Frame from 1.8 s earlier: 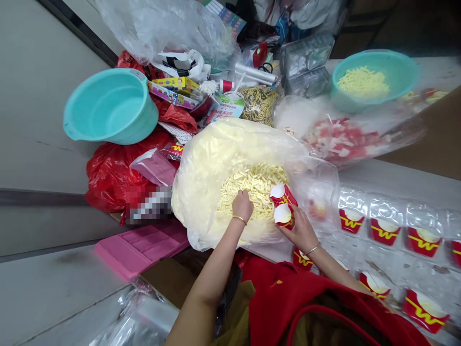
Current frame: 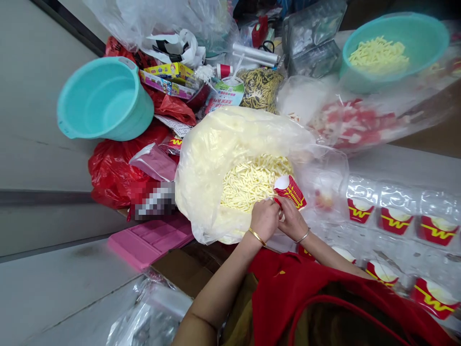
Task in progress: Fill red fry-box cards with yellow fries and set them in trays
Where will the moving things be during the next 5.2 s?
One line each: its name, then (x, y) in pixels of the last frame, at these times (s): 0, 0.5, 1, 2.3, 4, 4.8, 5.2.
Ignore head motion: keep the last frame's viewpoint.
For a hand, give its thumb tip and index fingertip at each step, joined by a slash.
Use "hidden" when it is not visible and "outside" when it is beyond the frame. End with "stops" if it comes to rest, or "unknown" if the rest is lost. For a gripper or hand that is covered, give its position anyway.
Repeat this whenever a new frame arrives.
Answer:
red fry-box card with yellow W: (434, 297) (434, 297) (434, 297) (434, 297) hidden (423, 289) (423, 289)
red fry-box card with yellow W: (278, 206) (285, 203) (275, 204) outside outside stops
red fry-box card with yellow W: hidden hidden hidden hidden (310, 191) (282, 191) (289, 192)
left hand: (278, 210)/(278, 214) (257, 183)/(260, 180) (272, 199)/(269, 199) outside (331, 209)/(329, 199) (271, 192)/(269, 195) (276, 181)/(272, 179)
right hand: (274, 215)/(274, 198) (281, 212)/(289, 192) (270, 213)/(275, 192) outside unknown

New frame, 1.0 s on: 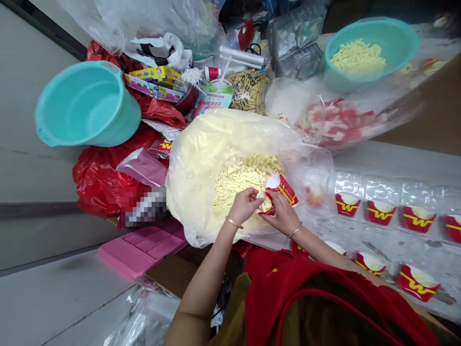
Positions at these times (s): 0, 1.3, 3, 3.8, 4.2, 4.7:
red fry-box card with yellow W: (418, 282) (418, 282) hidden (408, 276) stops
red fry-box card with yellow W: (267, 204) outside (453, 294) stops
red fry-box card with yellow W: hidden hidden (300, 189) (274, 190) (280, 191) (287, 193)
left hand: (264, 199)/(260, 199) outside (320, 205)/(317, 196) (262, 192)/(261, 195) (267, 181)/(263, 180) (257, 173)/(252, 176)
right hand: (263, 213)/(266, 191) outside unknown

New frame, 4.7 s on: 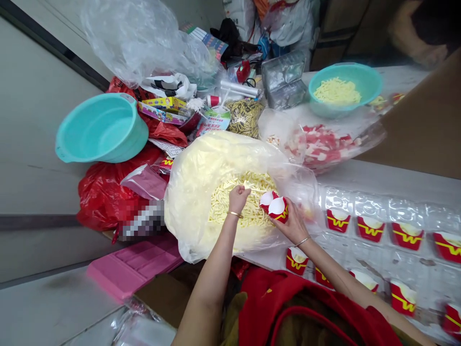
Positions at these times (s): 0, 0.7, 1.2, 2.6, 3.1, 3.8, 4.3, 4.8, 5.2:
red fry-box card with yellow W: (278, 209) (260, 213) (267, 210) (264, 213) (271, 211) (266, 210) (263, 213) (261, 219) (265, 222)
left hand: (251, 189)/(246, 192) (256, 212)/(255, 214) (253, 191)/(251, 190) (262, 212)/(260, 215) (268, 215)/(272, 218) (233, 195)/(230, 194) (240, 206)/(238, 204) (258, 217)/(255, 217) (256, 222)/(251, 209)
right hand: (272, 218)/(284, 197) (257, 221)/(259, 201) (263, 221)/(271, 200) (261, 220)/(263, 202) (267, 220)/(267, 203) (263, 220)/(269, 200) (260, 222)/(265, 202) (257, 227)/(261, 206) (260, 228)/(268, 206)

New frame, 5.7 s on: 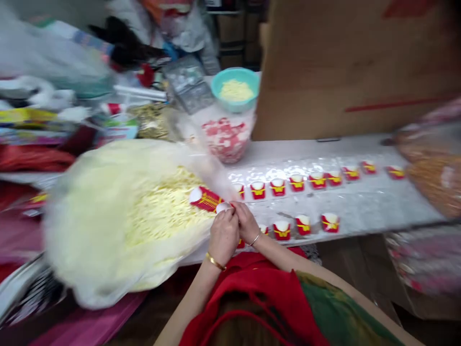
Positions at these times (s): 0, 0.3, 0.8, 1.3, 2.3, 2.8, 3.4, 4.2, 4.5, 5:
red fry-box card with yellow W: (225, 209) (322, 213) (368, 218) (358, 215) (363, 217) hidden hidden hidden hidden hidden
red fry-box card with yellow W: hidden hidden hidden hidden (213, 195) (201, 207) (184, 204) (185, 204) (173, 211) (178, 215)
left hand: (240, 221)/(242, 216) (319, 215)/(321, 218) (363, 219)/(362, 219) (346, 228)/(351, 222) (252, 198)/(251, 195) (197, 206)/(196, 206) (181, 203)/(182, 204) (165, 203)/(163, 209) (175, 217)/(173, 219) (179, 217)/(178, 223)
right hand: (234, 217)/(230, 203) (314, 218)/(326, 203) (366, 223)/(369, 219) (362, 221)/(366, 218) (321, 219)/(320, 209) (210, 217)/(209, 202) (191, 213)/(194, 189) (190, 216)/(193, 194) (181, 221)/(179, 201) (188, 224)/(184, 204)

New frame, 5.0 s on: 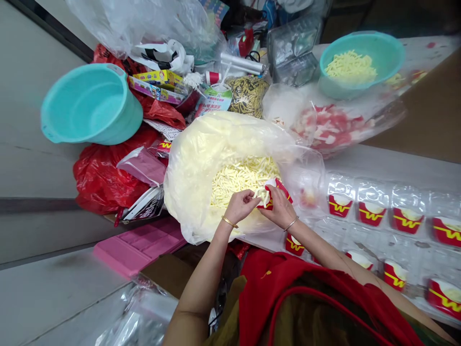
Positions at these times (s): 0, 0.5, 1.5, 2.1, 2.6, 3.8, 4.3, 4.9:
red fry-box card with yellow W: (264, 198) (268, 201) (276, 205) (273, 203) (284, 196) (282, 189) (281, 187) (289, 202)
left hand: (259, 199)/(255, 203) (262, 202)/(259, 206) (280, 213)/(278, 212) (273, 203)/(273, 207) (262, 170)/(259, 172) (266, 175)/(264, 175) (261, 178)/(258, 181) (289, 208)/(285, 203)
right hand: (261, 207)/(264, 187) (265, 211)/(268, 190) (275, 214)/(280, 194) (270, 214)/(273, 193) (279, 206)/(287, 185) (276, 200)/(284, 180) (274, 198)/(282, 179) (281, 208)/(286, 188)

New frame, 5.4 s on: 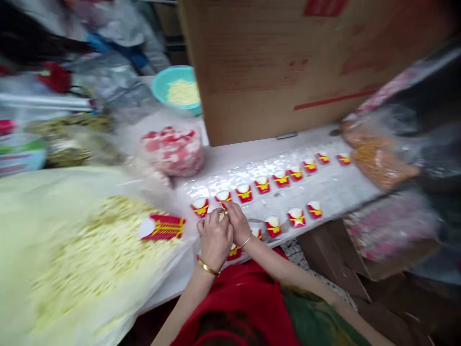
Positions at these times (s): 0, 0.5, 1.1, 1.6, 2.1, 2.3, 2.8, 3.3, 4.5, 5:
red fry-box card with yellow W: (223, 214) (347, 199) (343, 197) hidden hidden hidden hidden hidden hidden hidden
red fry-box card with yellow W: hidden hidden hidden hidden (159, 232) (159, 232) (137, 255) (172, 251) (152, 259) (156, 252)
left hand: (231, 222)/(234, 217) (345, 202)/(345, 206) (342, 199)/(339, 200) (338, 197)/(338, 193) (143, 242)/(141, 239) (151, 239)/(146, 239) (125, 268)/(125, 272) (122, 264)/(112, 261) (139, 267)/(143, 269) (103, 271)/(112, 262)
right hand: (228, 216)/(224, 201) (336, 206)/(356, 198) (342, 204)/(344, 198) unknown

